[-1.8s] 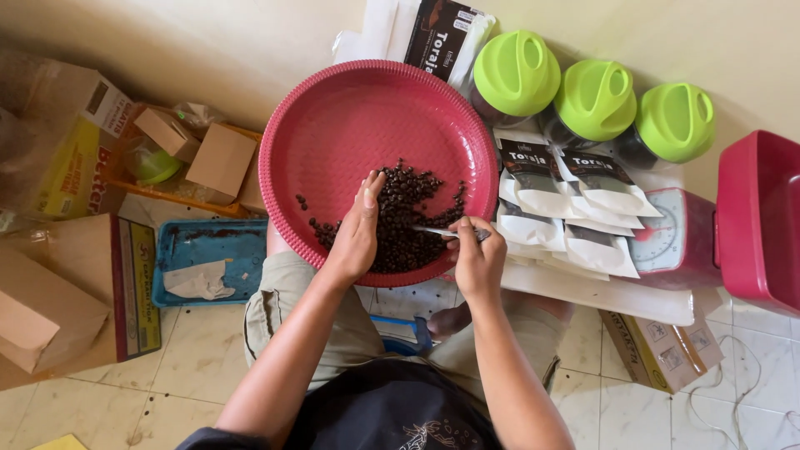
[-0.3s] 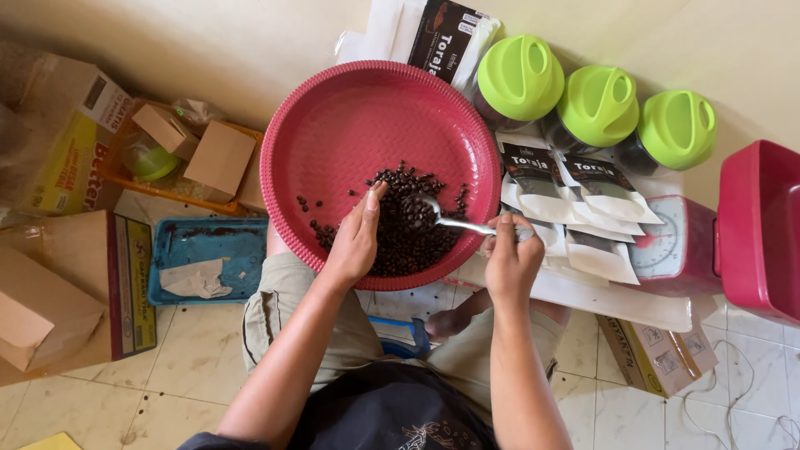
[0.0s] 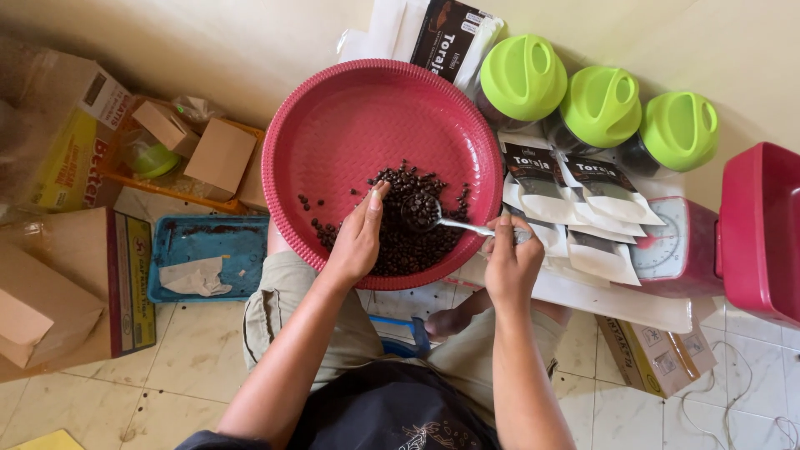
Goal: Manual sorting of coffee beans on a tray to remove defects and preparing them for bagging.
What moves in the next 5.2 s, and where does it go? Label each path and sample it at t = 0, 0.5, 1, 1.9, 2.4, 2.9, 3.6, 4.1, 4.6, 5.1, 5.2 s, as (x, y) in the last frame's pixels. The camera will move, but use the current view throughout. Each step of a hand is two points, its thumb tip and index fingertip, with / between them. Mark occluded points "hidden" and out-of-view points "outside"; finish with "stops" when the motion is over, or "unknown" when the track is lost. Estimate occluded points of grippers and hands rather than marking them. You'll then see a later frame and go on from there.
metal spoon: (462, 225) (462, 227) (483, 221) (487, 222) (485, 222) (486, 227) (509, 235) (548, 243) (793, 303) outside outside
pile of roasted coffee beans: (402, 228) (402, 228) (404, 228) (405, 228) (405, 228) (405, 228) (407, 234) (413, 235) (440, 236) stops
left hand: (376, 196)/(390, 183) (379, 197)/(390, 185) (378, 198)/(388, 184) (375, 196)/(388, 185) (374, 195)/(388, 184) (376, 196)/(389, 186) (413, 199)/(428, 184) (443, 204)/(455, 187) (492, 229)/(490, 209) (461, 204)/(462, 187) (438, 197)/(442, 182)
right hand: (504, 220)/(486, 232) (502, 221)/(485, 233) (527, 221)/(508, 230) (531, 224)/(511, 233) (529, 221)/(510, 230) (532, 224)/(513, 234) (563, 234)/(539, 246) (604, 248)/(580, 258) outside outside outside

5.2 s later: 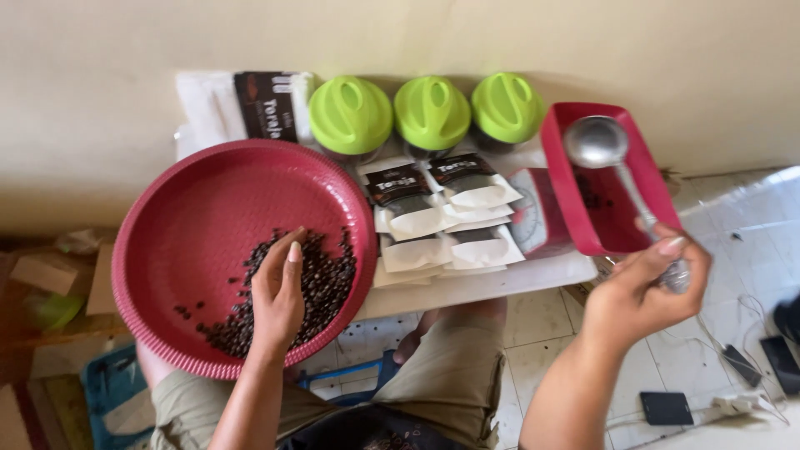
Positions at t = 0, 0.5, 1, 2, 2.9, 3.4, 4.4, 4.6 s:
metal spoon: (634, 195) (362, 240) (336, 283) (352, 257) (358, 245) (354, 250) (362, 242) (365, 239)
pile of roasted coffee beans: (288, 297) (285, 293) (282, 283) (276, 286) (285, 285) stops
left hand: (296, 251)/(304, 232) (252, 286)/(248, 276) (260, 279)/(267, 253) (234, 281)/(256, 246) (236, 283)/(257, 250) (236, 281)/(256, 247) (236, 280)/(268, 248) (238, 278)/(273, 246)
right hand: (677, 241)/(662, 235) (380, 245)/(377, 247) (357, 263)/(348, 283) (384, 237)/(375, 255) (394, 229)/(383, 244) (388, 229)/(378, 247) (400, 223)/(388, 239) (403, 222)/(392, 237)

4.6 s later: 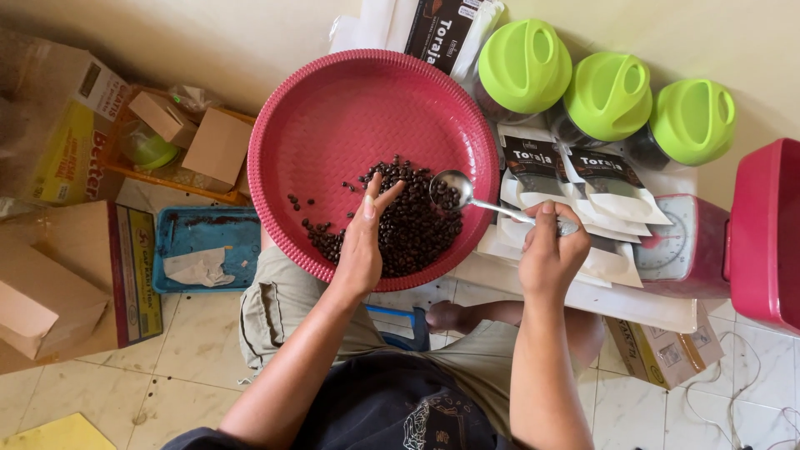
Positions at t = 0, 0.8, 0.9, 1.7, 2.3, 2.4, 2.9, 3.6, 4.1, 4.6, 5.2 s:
metal spoon: (495, 209) (491, 212) (489, 213) (484, 221) (577, 222) (624, 226) outside (537, 214) (442, 242) (462, 238) (475, 225)
left hand: (371, 199)/(403, 179) (391, 205)/(422, 187) (398, 208)/(427, 188) (436, 236)/(440, 201) (432, 185)/(448, 153) (447, 186)/(465, 154) (456, 153)/(441, 113) (381, 153)/(398, 141) (393, 212)/(384, 190) (358, 200)/(375, 168) (343, 205)/(358, 170)
right hand: (548, 208)/(525, 218) (546, 208)/(522, 219) (542, 210)/(519, 222) (532, 213)/(509, 227) (643, 226)/(610, 237) (700, 236)/(662, 243) outside (564, 242)/(545, 238) (466, 248)/(452, 257) (504, 237)/(483, 250) (525, 218)/(501, 234)

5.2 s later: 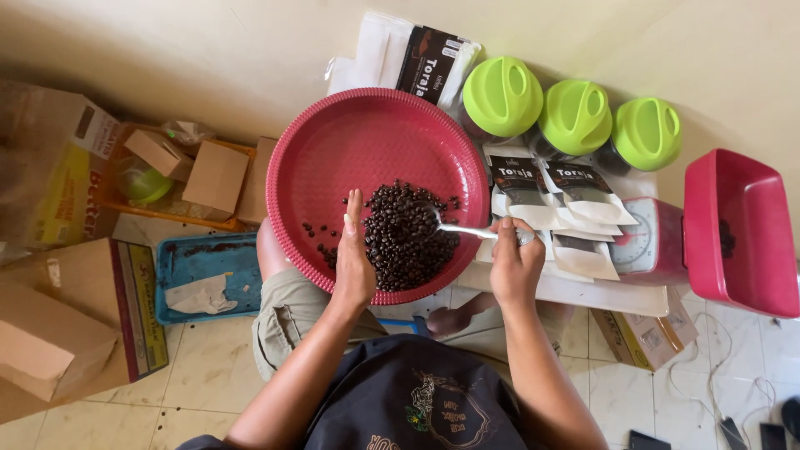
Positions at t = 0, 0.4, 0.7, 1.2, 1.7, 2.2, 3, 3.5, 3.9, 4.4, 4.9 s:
metal spoon: (464, 230) (468, 222) (467, 220) (475, 209) (478, 213) (482, 213) (474, 217) stops
left hand: (346, 219)/(356, 187) (355, 229)/(363, 192) (361, 223)/(366, 188) (360, 215)/(363, 182) (384, 206)/(399, 181) (393, 204)/(410, 181) (409, 211)/(424, 195) (404, 209)/(416, 201) (405, 209)/(417, 205) (413, 216)/(425, 203) (418, 234)/(429, 210)
right hand: (507, 221)/(488, 236) (511, 213)/(493, 226) (510, 210)/(492, 223) (516, 200)/(498, 214) (518, 204)/(501, 219) (525, 205)/(505, 219) (515, 207)/(495, 224) (514, 209)/(496, 225) stops

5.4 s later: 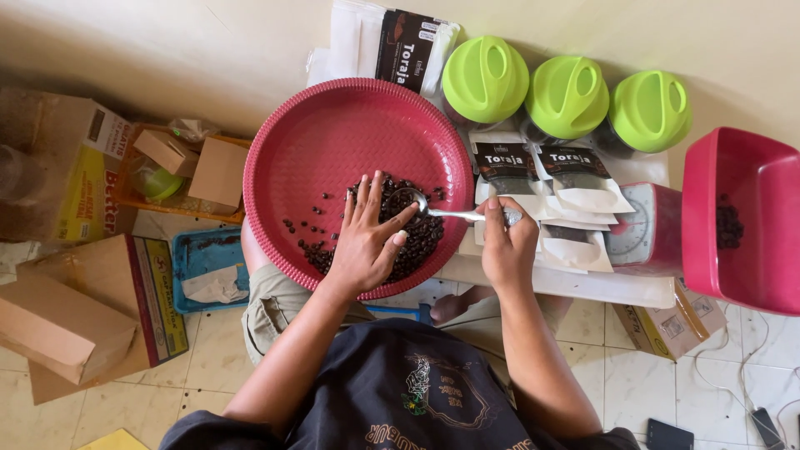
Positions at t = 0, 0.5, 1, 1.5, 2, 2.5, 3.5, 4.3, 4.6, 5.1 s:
metal spoon: (452, 214) (454, 214) (452, 214) (452, 215) (450, 215) (450, 214) (455, 218) (637, 225) (778, 270) outside
left hand: (405, 233)/(418, 205) (388, 218)/(402, 190) (388, 229)/(411, 214) (396, 229)/(412, 222) (382, 224)/(404, 219) (383, 221)/(400, 203) (397, 221)/(414, 193) (424, 201)/(446, 193) (420, 199)/(438, 195) (412, 195)/(432, 195)
right hand: (494, 201)/(476, 218) (496, 201)/(477, 218) (495, 201)/(477, 218) (494, 201)/(475, 219) (493, 201)/(474, 218) (492, 201)/(474, 219) (494, 206)/(477, 224) (702, 239)/(689, 239) outside outside

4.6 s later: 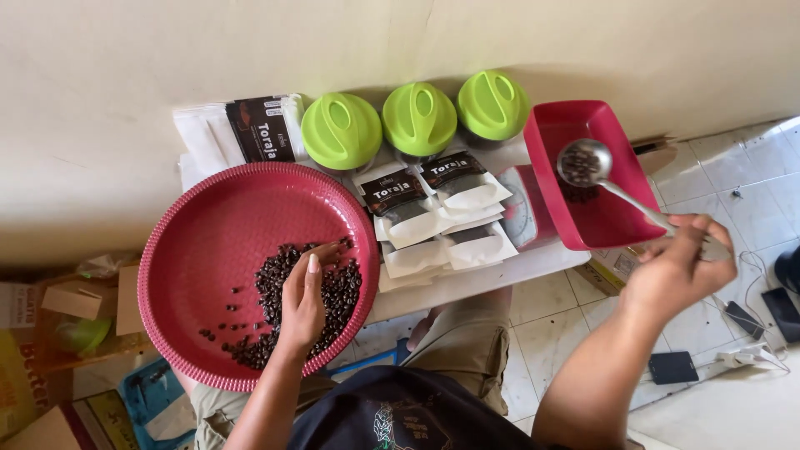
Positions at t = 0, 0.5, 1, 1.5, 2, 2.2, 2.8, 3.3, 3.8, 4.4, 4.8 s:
metal spoon: (638, 205) (671, 197) (383, 251) (328, 251) (343, 290) (354, 270) (358, 258) (356, 255) (356, 257) (363, 255) (363, 250)
left hand: (315, 260)/(337, 247) (306, 258)/(332, 249) (236, 286)/(251, 272) (275, 292)/(268, 275) (264, 294)/(267, 264) (247, 295)/(256, 259) (238, 298)/(249, 259) (242, 297)/(251, 260) (243, 298)/(251, 261) (247, 299)/(256, 261) (247, 299)/(262, 260)
right hand: (690, 221)/(689, 216) (713, 229)/(693, 222) (414, 258)/(402, 259) (348, 259)/(346, 262) (361, 274)/(355, 287) (378, 254)/(370, 272) (387, 240)/(380, 256) (384, 240)/(375, 257) (386, 235)/(380, 255) (391, 233)/(386, 252) (393, 229)/(386, 248)

